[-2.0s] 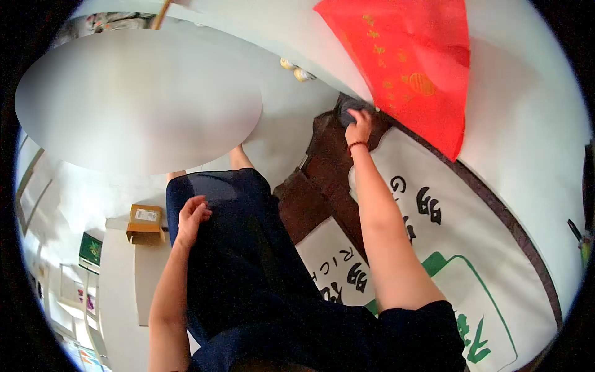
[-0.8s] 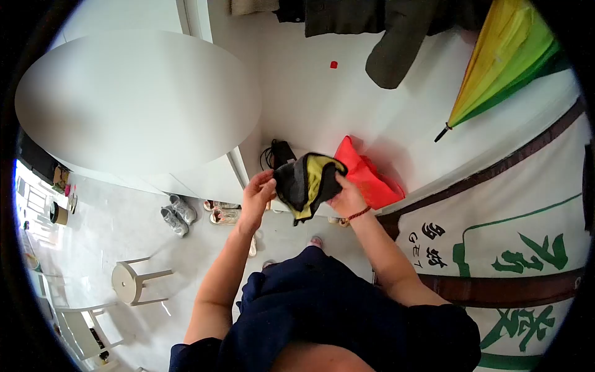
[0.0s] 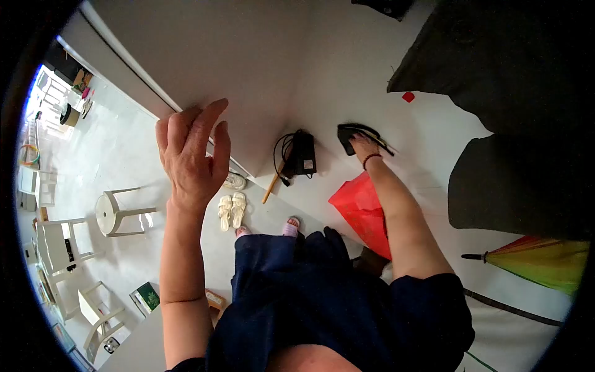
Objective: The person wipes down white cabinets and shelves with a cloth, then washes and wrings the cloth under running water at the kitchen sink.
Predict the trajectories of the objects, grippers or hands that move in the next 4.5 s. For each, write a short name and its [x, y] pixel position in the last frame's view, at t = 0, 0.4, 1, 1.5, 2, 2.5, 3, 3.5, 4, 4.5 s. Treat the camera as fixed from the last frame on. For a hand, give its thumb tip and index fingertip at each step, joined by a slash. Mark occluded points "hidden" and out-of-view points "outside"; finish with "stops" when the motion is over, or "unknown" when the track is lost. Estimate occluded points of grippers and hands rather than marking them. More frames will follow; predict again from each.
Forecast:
gray and yellow cloth: [358, 137] [315, 32] [259, 92] [288, 27] [283, 83] hidden hidden hidden hidden [262, 149]
left hand: [215, 126]/[221, 104] [200, 138]/[206, 125] [197, 143]/[200, 137] [192, 148]/[195, 140] [194, 150]/[196, 142] [134, 163]/[137, 151] unknown
right hand: [355, 142]/[350, 137] [322, 26]/[320, 4] [244, 125]/[240, 101] [244, 55]/[254, 15] [265, 70]/[289, 46] unknown

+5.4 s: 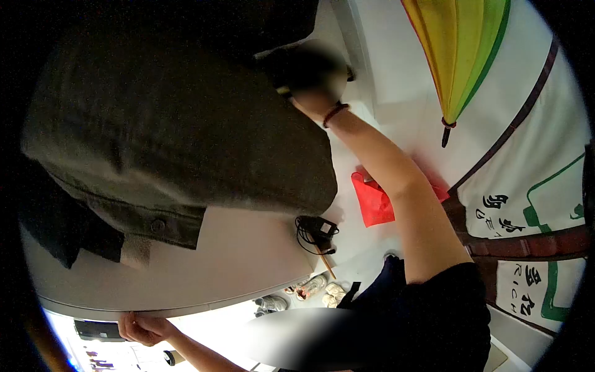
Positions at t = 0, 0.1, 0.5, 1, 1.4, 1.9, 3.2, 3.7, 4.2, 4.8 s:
gray and yellow cloth: [311, 70] [325, 65] [325, 51] [331, 3] [338, 77] [338, 164] [293, 182] [242, 195] [300, 176] [308, 187]
left hand: [135, 320]/[127, 312] [137, 321]/[127, 312] [136, 320]/[126, 310] [133, 317]/[128, 310] [130, 323]/[130, 315] [135, 319]/[127, 318] [127, 319]/[131, 315] [134, 319]/[130, 314] [137, 320]/[135, 324] [266, 311]/[259, 311]
right hand: [288, 97]/[287, 80] [301, 84]/[300, 61] [295, 77]/[281, 45] [284, 24]/outside [319, 80]/[324, 52] [344, 150]/[343, 146] [295, 173]/[292, 170] [226, 167]/[222, 161] [305, 183]/[295, 189] [317, 191]/[306, 197]

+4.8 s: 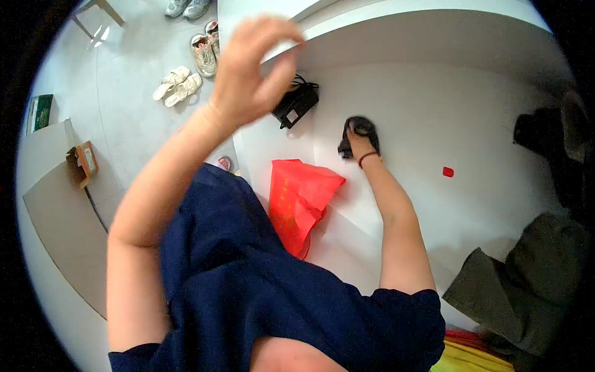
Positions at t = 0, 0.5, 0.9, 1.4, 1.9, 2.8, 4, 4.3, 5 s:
gray and yellow cloth: [360, 135] [339, 116] [337, 168] [325, 150] [321, 129] [374, 218] [382, 280] [440, 281] [397, 241]
red tote bag: [300, 200] [300, 200] [298, 208] [292, 207] [291, 210] [293, 207] [293, 219] stops
left hand: [290, 57]/[301, 41] [273, 169]/[274, 155] [305, 213]/[312, 183] [282, 213]/[293, 190] [279, 212]/[290, 189] [280, 217]/[294, 191] [385, 268]/[378, 277] [444, 280]/[445, 272] [398, 242]/[402, 238]
right hand: [351, 142]/[349, 124] [333, 116]/[332, 103] [331, 174]/[329, 163] [319, 155]/[318, 148] [317, 130]/[315, 122] [359, 221]/[363, 219] [380, 291]/[383, 278] [360, 330]/[378, 326] [336, 319]/[343, 313]

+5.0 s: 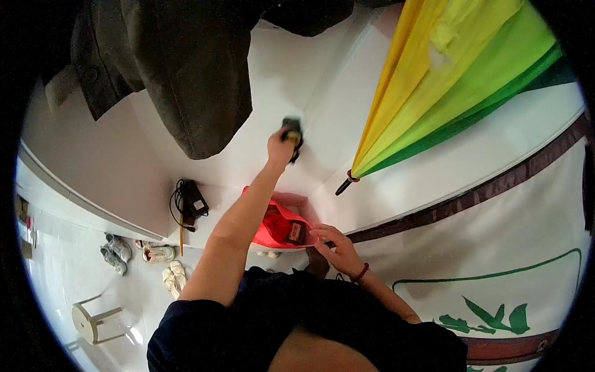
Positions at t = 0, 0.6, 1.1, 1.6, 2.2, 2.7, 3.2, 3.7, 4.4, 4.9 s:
gray and yellow cloth: [292, 139] [276, 170] [268, 161] [306, 94] [309, 177] [434, 216] [496, 181] [405, 220] [433, 205] hidden
rainbow umbrella: [451, 79] [451, 79] [451, 79] [451, 79] [451, 79] [451, 79] [451, 79] [451, 79] [451, 79] [470, 8]
left hand: [290, 139]/[292, 131] [270, 166]/[268, 160] [261, 153]/[260, 158] [308, 87]/[301, 78] [306, 188]/[309, 186] [419, 221]/[439, 196] [479, 194]/[503, 185] [388, 224]/[407, 215] [402, 196]/[405, 158] [396, 181]/[389, 144]
right hand: [319, 244]/[314, 234] [331, 253]/[326, 245] [335, 273]/[334, 267] [332, 254]/[328, 249] [357, 262]/[355, 257] [417, 261]/[434, 244] [474, 208]/[485, 195] [396, 238]/[407, 228] [433, 202]/[455, 201] unknown

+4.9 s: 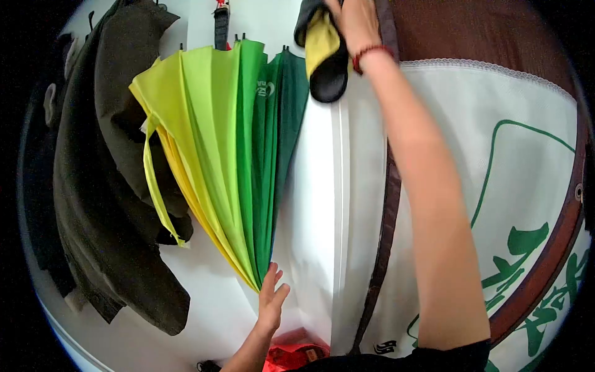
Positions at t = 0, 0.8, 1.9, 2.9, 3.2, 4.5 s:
gray and yellow cloth: [323, 48] [331, 189] [283, 148] [307, 269] [303, 262] [357, 330]
rainbow umbrella: [228, 144] [218, 146] [205, 173] [224, 235] [231, 254] [247, 244]
left hand: [286, 287]/[273, 266] [256, 178]/[253, 169] [220, 181]/[241, 167] [273, 221]/[282, 211] [284, 245]/[289, 227] [315, 319]/[311, 315]
right hand: [329, 10]/[341, 6] [304, 166]/[300, 158] [273, 124]/[272, 110] [309, 281]/[295, 269] [290, 270]/[283, 263] [354, 326]/[359, 319]

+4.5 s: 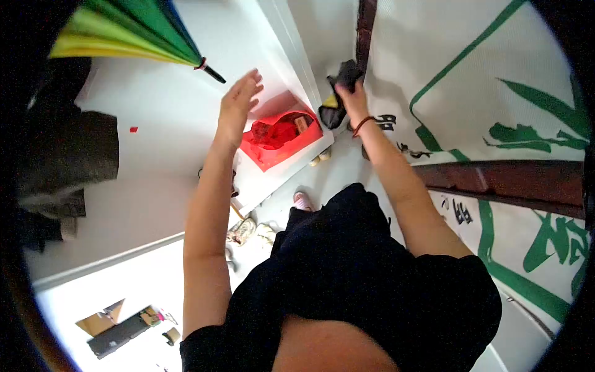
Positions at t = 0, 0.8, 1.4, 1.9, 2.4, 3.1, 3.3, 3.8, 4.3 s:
gray and yellow cloth: [340, 93] [322, 123] [319, 114] [319, 118] [303, 97] [285, 21] [315, 85] outside [268, 10]
left hand: [252, 78]/[257, 73] [291, 151]/[298, 138] [295, 145]/[300, 129] [296, 140]/[298, 136] [289, 123]/[292, 118] [277, 117]/[280, 112] [280, 114]/[284, 109] [275, 99]/[280, 91] [270, 85]/[277, 76]
right hand: [336, 87]/[343, 78] [319, 129]/[327, 121] [310, 126]/[316, 117] [313, 127]/[320, 120] [300, 105]/[308, 96] [273, 41]/[292, 24] [302, 95]/[318, 88] outside [267, 24]/outside

